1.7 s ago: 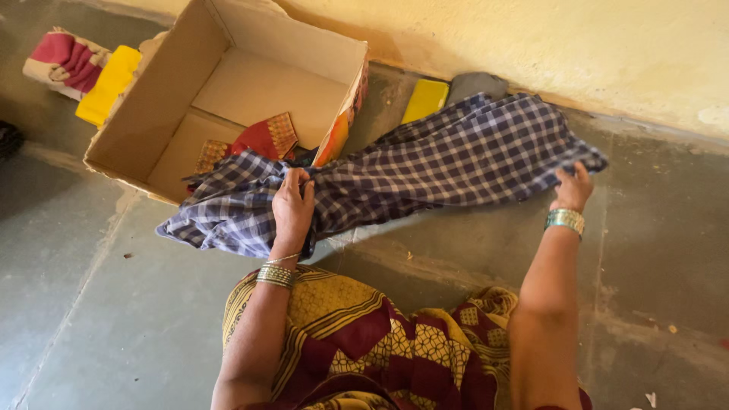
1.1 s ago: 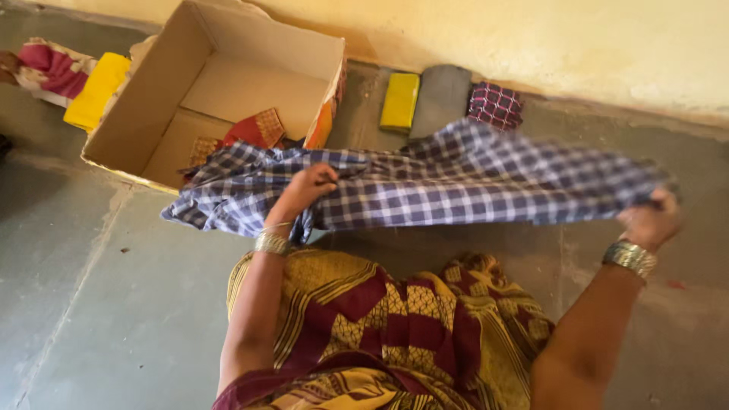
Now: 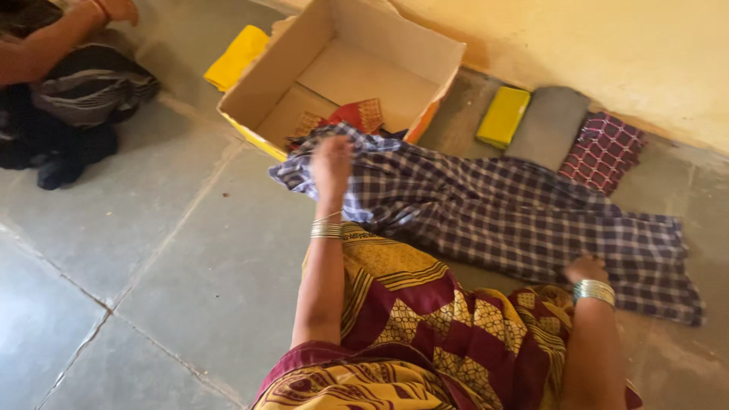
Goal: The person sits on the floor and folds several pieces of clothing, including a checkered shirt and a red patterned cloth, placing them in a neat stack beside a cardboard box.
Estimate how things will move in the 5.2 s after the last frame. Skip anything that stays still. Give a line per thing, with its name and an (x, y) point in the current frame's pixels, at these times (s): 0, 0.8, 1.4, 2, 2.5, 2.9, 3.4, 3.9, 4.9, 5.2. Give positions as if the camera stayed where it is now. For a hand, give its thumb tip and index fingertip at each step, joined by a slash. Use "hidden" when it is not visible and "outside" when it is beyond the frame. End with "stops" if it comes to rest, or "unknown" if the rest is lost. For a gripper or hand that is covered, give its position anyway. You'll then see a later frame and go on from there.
navy blue checkered shirt: (478, 214) (475, 215) (468, 204) (462, 192) (501, 219) (515, 243) (534, 257) (513, 238) (472, 218) (479, 215)
left hand: (349, 147)/(344, 142) (295, 163)/(298, 157) (308, 202)/(284, 179) (290, 185)/(283, 170) (318, 252)/(323, 250) (335, 263)/(312, 252) (373, 285)/(392, 262) (325, 181)/(336, 178) (399, 177)/(397, 153) (417, 181)/(416, 177)
right hand: (564, 264)/(586, 251) (435, 239)/(437, 217) (390, 157)/(388, 145) (367, 132)/(361, 126) (453, 262)/(442, 252) (444, 234)/(432, 217) (463, 296)/(456, 273) (485, 251)/(485, 239) (490, 180)/(493, 175) (503, 142)/(505, 137)

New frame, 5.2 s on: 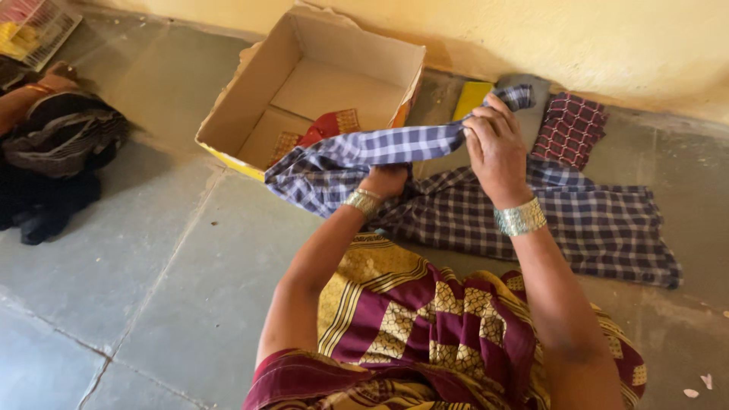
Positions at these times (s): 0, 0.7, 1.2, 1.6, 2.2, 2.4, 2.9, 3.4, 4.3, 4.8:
navy blue checkered shirt: (461, 205) (450, 199) (446, 197) (439, 188) (435, 187) (431, 188) (429, 182) (430, 191) (433, 192) (441, 181)
left hand: (399, 182)/(397, 178) (386, 186)/(388, 180) (377, 217)/(388, 209) (203, 153)/(218, 153) (189, 177)/(201, 155) (191, 159)/(201, 152) (184, 180)/(204, 167) (200, 198)/(222, 168) (184, 63)/(185, 61) (288, 5)/(291, 16)
right hand: (469, 131)/(470, 127) (453, 163)/(453, 159) (455, 165)/(456, 162) (461, 170)/(460, 165) (460, 189)/(459, 177) (445, 193)/(453, 170) (459, 180)/(463, 173) (455, 190)/(464, 184) (490, 186)/(501, 186) (478, 181)/(486, 162)

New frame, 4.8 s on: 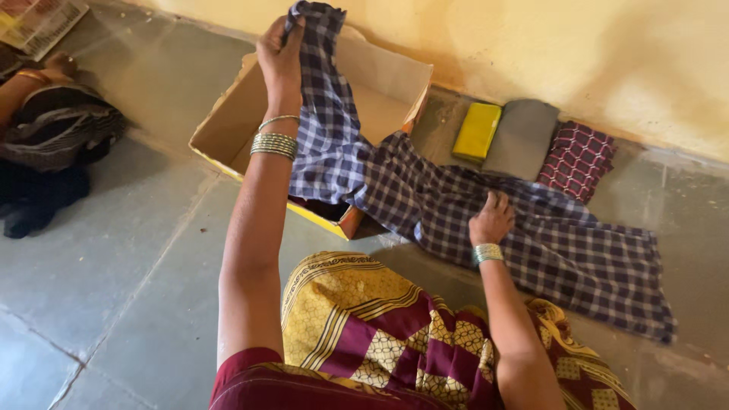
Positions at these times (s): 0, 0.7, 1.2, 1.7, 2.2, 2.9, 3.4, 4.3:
navy blue checkered shirt: (444, 207) (452, 212) (437, 208) (434, 194) (471, 217) (458, 218) (473, 217) (468, 209)
left hand: (301, 21)/(303, 32) (375, 79)/(386, 63) (325, 185)/(323, 153) (263, 206)/(267, 205) (271, 178)/(264, 159) (259, 199)/(262, 194) (276, 170)/(268, 163) (263, 175)/(258, 167)
right hand: (482, 207)/(493, 189) (446, 171)/(470, 138) (423, 111)/(426, 106) (461, 156)/(460, 145) (443, 183)/(449, 172) (395, 257)/(397, 253) (405, 154)/(407, 148) (432, 240)/(440, 225)

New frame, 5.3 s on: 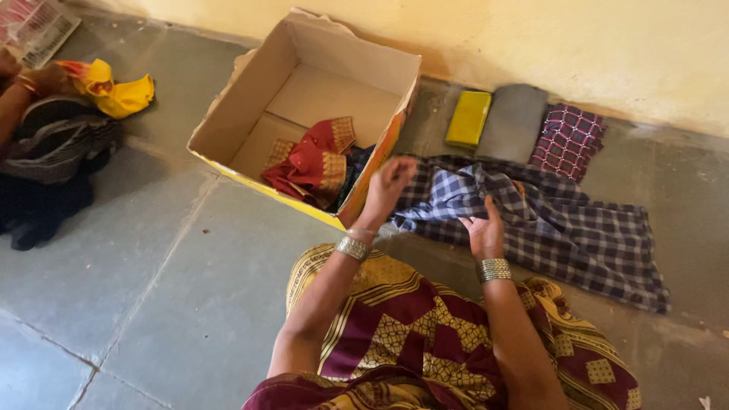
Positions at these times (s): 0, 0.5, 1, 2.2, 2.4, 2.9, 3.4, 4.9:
navy blue checkered shirt: (524, 222) (523, 224) (529, 229) (451, 215) (452, 216) (452, 212) (450, 208) (438, 208)
left hand: (414, 171)/(415, 164) (420, 204)/(433, 181) (412, 195)/(421, 187) (305, 184)/(303, 167) (315, 200)/(319, 178) (272, 169)/(274, 162) (268, 166)/(269, 158) (296, 239)/(293, 226)
right hand: (491, 199)/(482, 193) (436, 232)/(442, 208) (450, 226)/(457, 215) (312, 242)/(311, 233) (310, 248)/(309, 238) (324, 234)/(322, 228) (374, 170)/(378, 157) (370, 245)/(363, 227)

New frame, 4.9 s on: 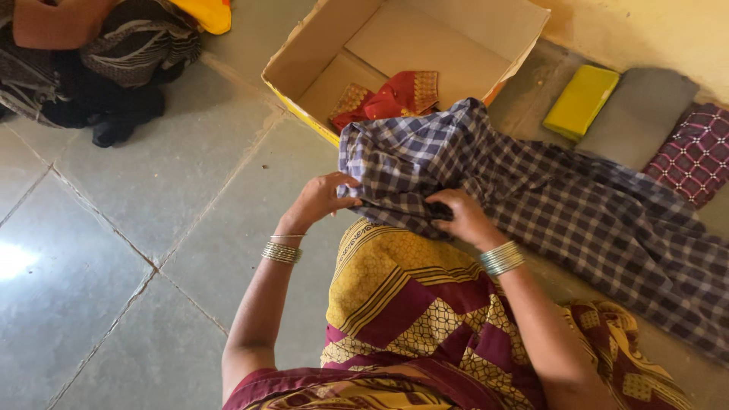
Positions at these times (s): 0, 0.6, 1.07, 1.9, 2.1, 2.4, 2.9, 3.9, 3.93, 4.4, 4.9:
navy blue checkered shirt: (524, 199) (527, 206) (527, 213) (539, 202) (543, 205) (545, 207) (546, 202) (539, 198) (539, 198) (549, 203) (610, 227)
left hand: (359, 202)/(357, 187) (347, 214)/(355, 188) (342, 194)/(345, 185) (347, 166)/(325, 155) (345, 157)/(342, 157) (361, 182)/(362, 175) (332, 168)/(325, 153) (367, 190)/(370, 187) (366, 189)/(370, 185) (386, 163)/(386, 152) (580, 283)/(614, 260)
right hand: (432, 221)/(429, 200) (426, 166)/(433, 163) (402, 227)/(412, 207) (434, 211)/(433, 197) (432, 208)/(432, 195) (433, 211)/(436, 200) (440, 204)/(434, 197) (444, 226)/(430, 219) (446, 218)/(434, 210) (450, 177)/(455, 147) (518, 206)/(521, 197)

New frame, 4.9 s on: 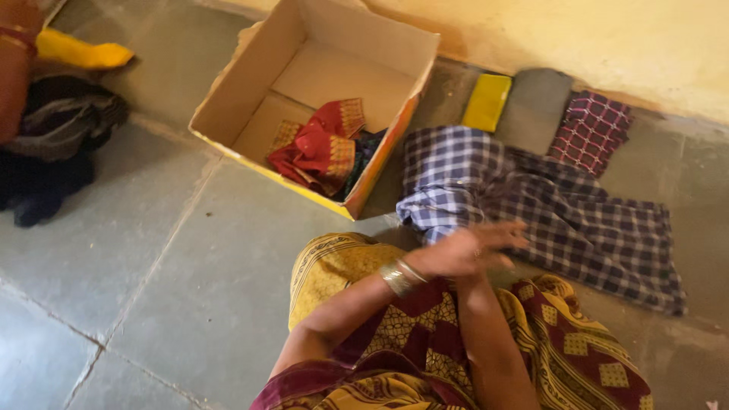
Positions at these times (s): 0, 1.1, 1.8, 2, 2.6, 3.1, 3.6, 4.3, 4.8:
navy blue checkered shirt: (530, 211) (479, 204) (498, 207) (491, 205) (495, 202) (546, 216) (539, 216) (510, 218) (524, 220)
left hand: (508, 262)/(527, 236) (362, 167)/(375, 154) (359, 169)/(365, 158) (359, 168)/(363, 155) (370, 180)/(370, 167) (506, 225)/(515, 215) (433, 195)/(412, 183) (422, 189)/(396, 191) (445, 209)/(415, 199)
right hand: (453, 207)/(454, 199) (407, 211)/(402, 200) (393, 153)/(384, 143) (355, 154)/(346, 139) (399, 186)/(410, 162) (546, 203)/(531, 206) (531, 206)/(562, 202) (544, 209)/(564, 175) (655, 237)/(669, 217)

